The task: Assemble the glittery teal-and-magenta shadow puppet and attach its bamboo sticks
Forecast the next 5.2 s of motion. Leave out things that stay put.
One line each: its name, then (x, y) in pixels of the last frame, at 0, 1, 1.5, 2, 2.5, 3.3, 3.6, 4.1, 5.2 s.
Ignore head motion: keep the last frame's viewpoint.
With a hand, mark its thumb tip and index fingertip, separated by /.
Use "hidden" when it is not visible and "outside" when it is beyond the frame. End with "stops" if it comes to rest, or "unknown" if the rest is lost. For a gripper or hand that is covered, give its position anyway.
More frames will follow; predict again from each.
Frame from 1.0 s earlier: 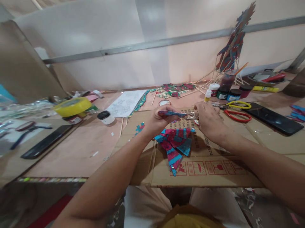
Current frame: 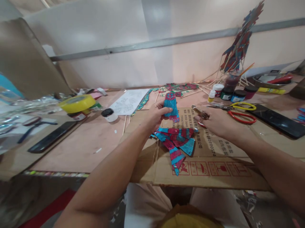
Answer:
metal hole punch pliers: (201, 114) (196, 113) (197, 116) (195, 118) (193, 120) (196, 120) (193, 123) (190, 122) (193, 113)
teal puppet leg piece with magenta ends: (171, 105) (179, 116) (179, 117) (177, 122) (179, 120) (176, 106) (174, 107) (171, 104) (167, 110)
left hand: (174, 110)/(174, 107) (178, 121)/(188, 120) (177, 122)/(190, 120) (176, 123)/(188, 120) (176, 124)/(185, 120) (180, 111)/(181, 99) (181, 110)/(185, 104) (177, 108)/(180, 103) (178, 114)/(172, 112)
right hand: (197, 118)/(196, 120) (209, 111)/(203, 108) (208, 112)/(202, 110) (206, 114)/(201, 111) (203, 119)/(198, 117) (187, 128)/(195, 136) (188, 135)/(193, 137) (188, 128)/(186, 135) (200, 116)/(199, 113)

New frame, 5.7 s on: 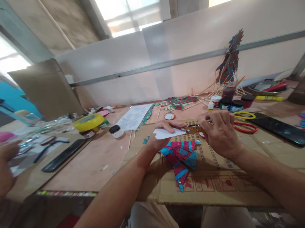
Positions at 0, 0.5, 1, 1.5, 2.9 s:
teal puppet leg piece with magenta ends: (168, 133) (168, 133) (168, 133) (172, 123) (171, 117)
left hand: (170, 132)/(169, 134) (172, 133)/(170, 134) (170, 133)/(170, 134) (180, 126)/(176, 125) (180, 122)/(177, 122)
right hand: (203, 125)/(198, 121) (203, 124)/(198, 121) (202, 125)/(198, 121) (201, 127)/(199, 126) (187, 139)/(198, 143)

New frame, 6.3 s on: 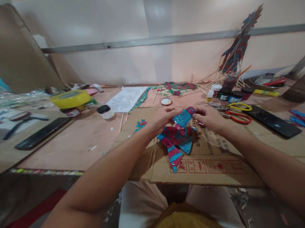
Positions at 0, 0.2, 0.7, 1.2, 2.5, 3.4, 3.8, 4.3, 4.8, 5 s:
teal puppet leg piece with magenta ends: (184, 117) (184, 118) (178, 111) (178, 109) (179, 110) (182, 115) (187, 122) (189, 123) (190, 126) (197, 120)
left hand: (184, 110)/(182, 115) (185, 115)/(181, 116) (178, 112)/(173, 111) (178, 111)/(171, 109) (180, 113)/(172, 111) (181, 117)/(178, 112) (187, 123)/(187, 115) (188, 125)/(189, 118) (190, 127)/(191, 119) (191, 119)/(189, 117)
right hand: (192, 116)/(189, 119) (193, 114)/(194, 117) (205, 110)/(206, 112) (207, 118)/(205, 119) (210, 119)/(208, 120) (197, 109)/(200, 108) (192, 115)/(194, 115) (192, 115)/(193, 115) (190, 117)/(193, 117) (195, 110)/(199, 110)

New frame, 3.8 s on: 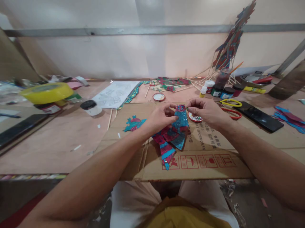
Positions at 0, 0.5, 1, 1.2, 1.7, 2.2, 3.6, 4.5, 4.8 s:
teal puppet leg piece with magenta ends: (180, 118) (182, 120) (183, 122) (190, 116) (194, 134) (191, 139) (190, 119) (183, 128) (184, 127)
teal-and-magenta striped puppet body: (166, 137) (166, 137) (166, 137) (166, 137) (166, 137) (167, 134) (169, 107) (164, 103) (165, 101)
left hand: (180, 119)/(180, 111) (181, 121)/(182, 114) (183, 123)/(184, 115) (184, 115)/(182, 113) (153, 134)/(149, 137) (157, 125)/(156, 124) (171, 104)/(165, 99) (170, 102)/(164, 94) (172, 102)/(165, 91)
right hand: (185, 111)/(187, 111) (185, 111)/(186, 111) (183, 113)/(186, 113) (188, 106)/(192, 106) (187, 124)/(189, 122) (185, 127)/(185, 128) (187, 109)/(189, 109) (181, 119)/(182, 119) (181, 117)/(182, 118)

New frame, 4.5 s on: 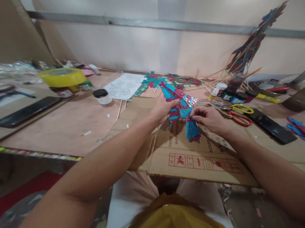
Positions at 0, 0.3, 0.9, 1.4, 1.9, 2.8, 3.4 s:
teal puppet leg piece with magenta ends: (192, 128) (193, 127) (193, 125) (194, 123) (192, 121) (189, 124) (193, 127)
teal-and-magenta striped puppet body: (177, 100) (179, 98) (180, 91) (181, 88) (179, 85) (180, 88) (181, 90)
left hand: (182, 100)/(177, 92) (184, 100)/(178, 89) (184, 97)/(177, 80) (186, 96)/(177, 78) (185, 96)/(176, 78) (185, 96)/(178, 83) (186, 97)/(181, 88)

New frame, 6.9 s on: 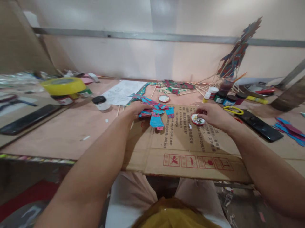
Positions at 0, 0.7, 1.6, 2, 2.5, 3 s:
teal puppet leg piece with magenta ends: (157, 122) (175, 120) (163, 119) (155, 126) (155, 126) (157, 130)
teal-and-magenta striped puppet body: (152, 108) (167, 94) (158, 105) (155, 109) (159, 113) (152, 109)
left hand: (156, 108)/(151, 106) (167, 98)/(164, 100) (160, 104)/(157, 104) (152, 114)/(146, 111) (166, 110)/(164, 112) (173, 120)/(175, 121)
right hand: (198, 116)/(196, 117) (170, 110)/(171, 108) (203, 115)/(202, 117) (204, 122)/(203, 123) (204, 120)/(205, 123) (205, 117)/(206, 119)

